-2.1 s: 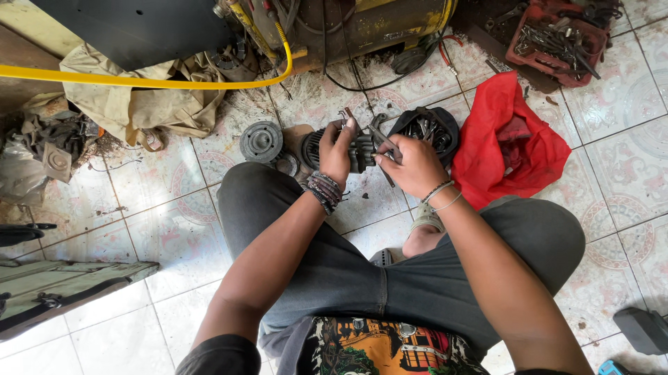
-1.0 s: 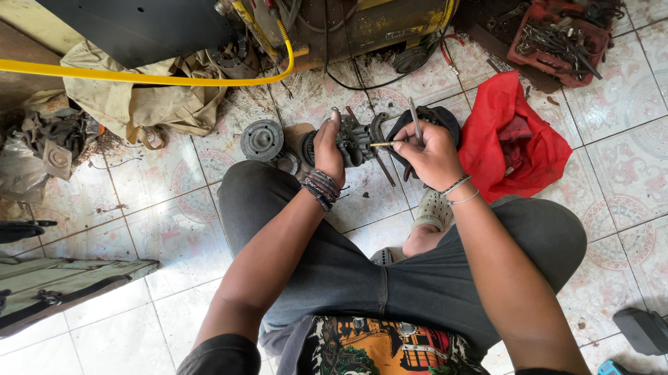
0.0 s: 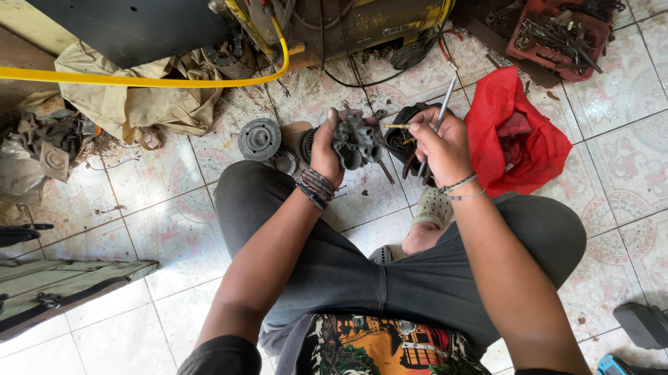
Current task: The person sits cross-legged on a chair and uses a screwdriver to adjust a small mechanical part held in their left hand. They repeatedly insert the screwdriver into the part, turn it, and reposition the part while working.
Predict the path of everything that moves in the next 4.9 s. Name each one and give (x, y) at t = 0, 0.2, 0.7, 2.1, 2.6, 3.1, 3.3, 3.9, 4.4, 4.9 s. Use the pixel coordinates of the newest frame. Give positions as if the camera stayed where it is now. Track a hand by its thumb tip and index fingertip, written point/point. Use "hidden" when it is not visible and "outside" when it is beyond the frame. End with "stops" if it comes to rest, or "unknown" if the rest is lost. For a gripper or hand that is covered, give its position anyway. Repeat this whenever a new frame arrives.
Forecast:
grey metal carburetor body: (355, 140) (337, 126) (342, 164) (350, 128) (338, 150) (332, 145) stops
silver screwdriver shaft: (438, 123) (434, 116) (414, 126) (431, 79) (476, 151) (445, 154) (433, 154) (431, 158) (432, 160) (422, 173)
small brass jet tube: (397, 126) (396, 114) (389, 139) hidden hidden hidden hidden hidden hidden hidden
left hand: (332, 111)/(362, 109) (303, 99)/(325, 100) (325, 142)/(326, 151) (335, 103)/(346, 102) (314, 126)/(341, 113) (311, 121)/(333, 111) (312, 124)/(333, 111) (312, 122)/(337, 110) (315, 122)/(338, 110) (315, 122)/(334, 113)
right hand: (412, 126)/(413, 123) (412, 110)/(413, 113) (396, 136)/(399, 144) (429, 72)/(407, 93) (458, 147)/(451, 142) (428, 155)/(421, 150) (413, 157)/(410, 153) (408, 159)/(407, 154) (410, 160)/(407, 154) (394, 163)/(390, 163)

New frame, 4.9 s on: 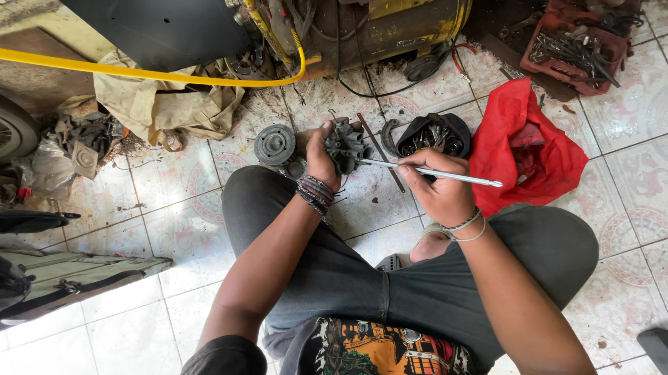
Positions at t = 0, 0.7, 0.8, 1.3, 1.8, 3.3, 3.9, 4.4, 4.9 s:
silver screwdriver shaft: (431, 172) (428, 173) (437, 168) (440, 165) (439, 166) (436, 169) (431, 186) (431, 179) (446, 172)
left hand: (329, 124)/(347, 116) (335, 124)/(349, 118) (335, 124)/(350, 117) (338, 126)/(350, 120) stops
right hand: (404, 162)/(400, 162) (401, 171)/(396, 166) (411, 165)/(404, 159) (412, 159)/(407, 155) (412, 161)/(408, 157) (410, 164)/(402, 163) (406, 176)/(393, 178) (401, 171)/(391, 170) (413, 167)/(404, 163)

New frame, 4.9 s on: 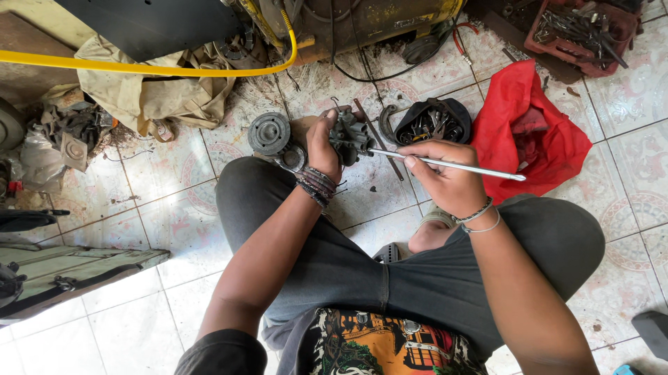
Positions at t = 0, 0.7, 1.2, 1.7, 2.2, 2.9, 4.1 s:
silver screwdriver shaft: (446, 164) (433, 176) (445, 164) (445, 159) (437, 170) stops
right hand: (411, 158)/(402, 154) (404, 167)/(389, 166) (409, 159)/(399, 156) (406, 156)/(398, 150) (401, 161)/(391, 157) (406, 158)/(394, 150) (403, 158)/(392, 152)

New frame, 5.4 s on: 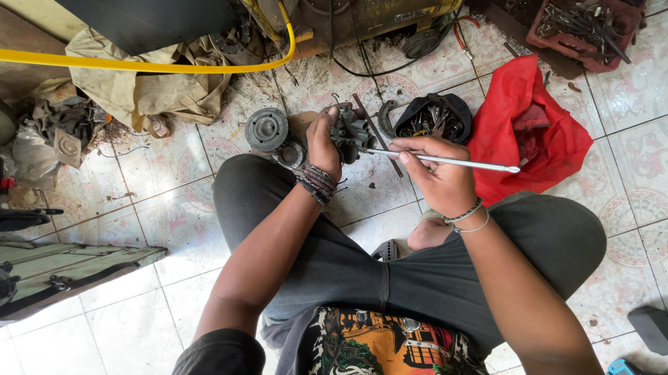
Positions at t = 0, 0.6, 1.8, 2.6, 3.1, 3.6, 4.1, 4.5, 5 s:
grey metal carburetor body: (350, 133) (352, 133) (353, 134) (363, 144) (364, 143) stops
silver screwdriver shaft: (440, 160) (448, 157) (450, 164) (374, 166) (374, 162) (375, 163) (375, 162) (379, 160) (383, 170)
left hand: (334, 111)/(344, 103) (342, 111)/(353, 101) (337, 111)/(349, 103) (356, 119)/(363, 116) (358, 118)/(365, 117) (358, 118)/(365, 114) (356, 117)/(363, 115) (358, 117)/(365, 113) (343, 120)/(364, 104)
right hand: (402, 154)/(395, 143) (409, 151)/(400, 140) (415, 152)/(398, 145) (378, 160)/(381, 157) (380, 163)/(381, 157) (381, 161)/(381, 157) (381, 161)/(382, 157) (381, 162)/(382, 160) (376, 159)/(380, 159)

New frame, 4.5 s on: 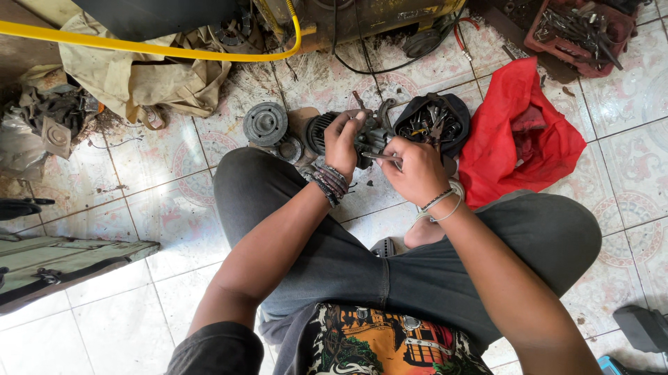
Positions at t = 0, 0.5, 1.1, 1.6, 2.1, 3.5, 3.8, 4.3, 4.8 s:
grey metal carburetor body: (371, 139) (369, 135) (367, 136) (365, 133) (348, 122) (346, 130) (346, 133) (352, 136) (378, 115)
silver screwdriver shaft: (383, 157) (389, 166) (392, 172) (394, 168) (439, 88) hidden hidden (379, 178) (379, 178)
rusty hacksaw blade: (360, 103) (360, 103) (360, 103) (360, 103) (360, 103) (367, 126) (367, 126) (384, 150) (422, 37)
left hand: (362, 114)/(369, 110) (350, 116)/(370, 101) (339, 153)/(370, 97) (334, 152)/(368, 95) (311, 114)/(345, 85) (316, 112)/(336, 113) (317, 114)/(335, 115) (327, 115)/(341, 118) (345, 92)/(371, 87)
right hand: (384, 160)/(385, 158) (380, 157)/(384, 156) (377, 158)/(382, 157) (380, 161)/(385, 159) (413, 102)/(414, 111) (383, 165)/(386, 161) (384, 168)/(388, 165) (380, 168)/(383, 169) (406, 101)/(404, 103)

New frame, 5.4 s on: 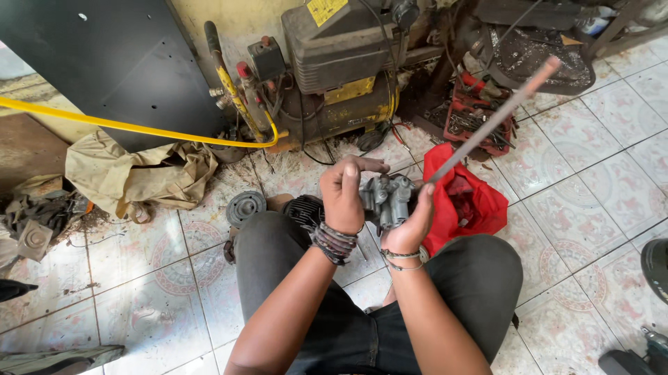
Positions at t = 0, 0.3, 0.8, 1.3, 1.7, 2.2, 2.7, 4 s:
grey metal carburetor body: (387, 199) (381, 194) (340, 179) (338, 175) (326, 171) (331, 169) (334, 171) (388, 182)
rusty hacksaw blade: (487, 125) (498, 146) (383, 151) (361, 165) (372, 193) (367, 192) (368, 197) (396, 157)
left hand: (348, 162)/(381, 167) (343, 180)/(371, 171) (310, 146)/(337, 155) (305, 149)/(333, 158) (291, 150)/(320, 156) (294, 151)/(323, 156) (299, 152)/(326, 159) (372, 154)/(386, 166)
right hand: (426, 185)/(403, 190) (431, 186)/(406, 201) (397, 226)/(382, 220) (396, 241)/(395, 206) (432, 272)/(418, 237) (429, 269)/(410, 239) (413, 270)/(399, 230) (404, 208)/(407, 184)

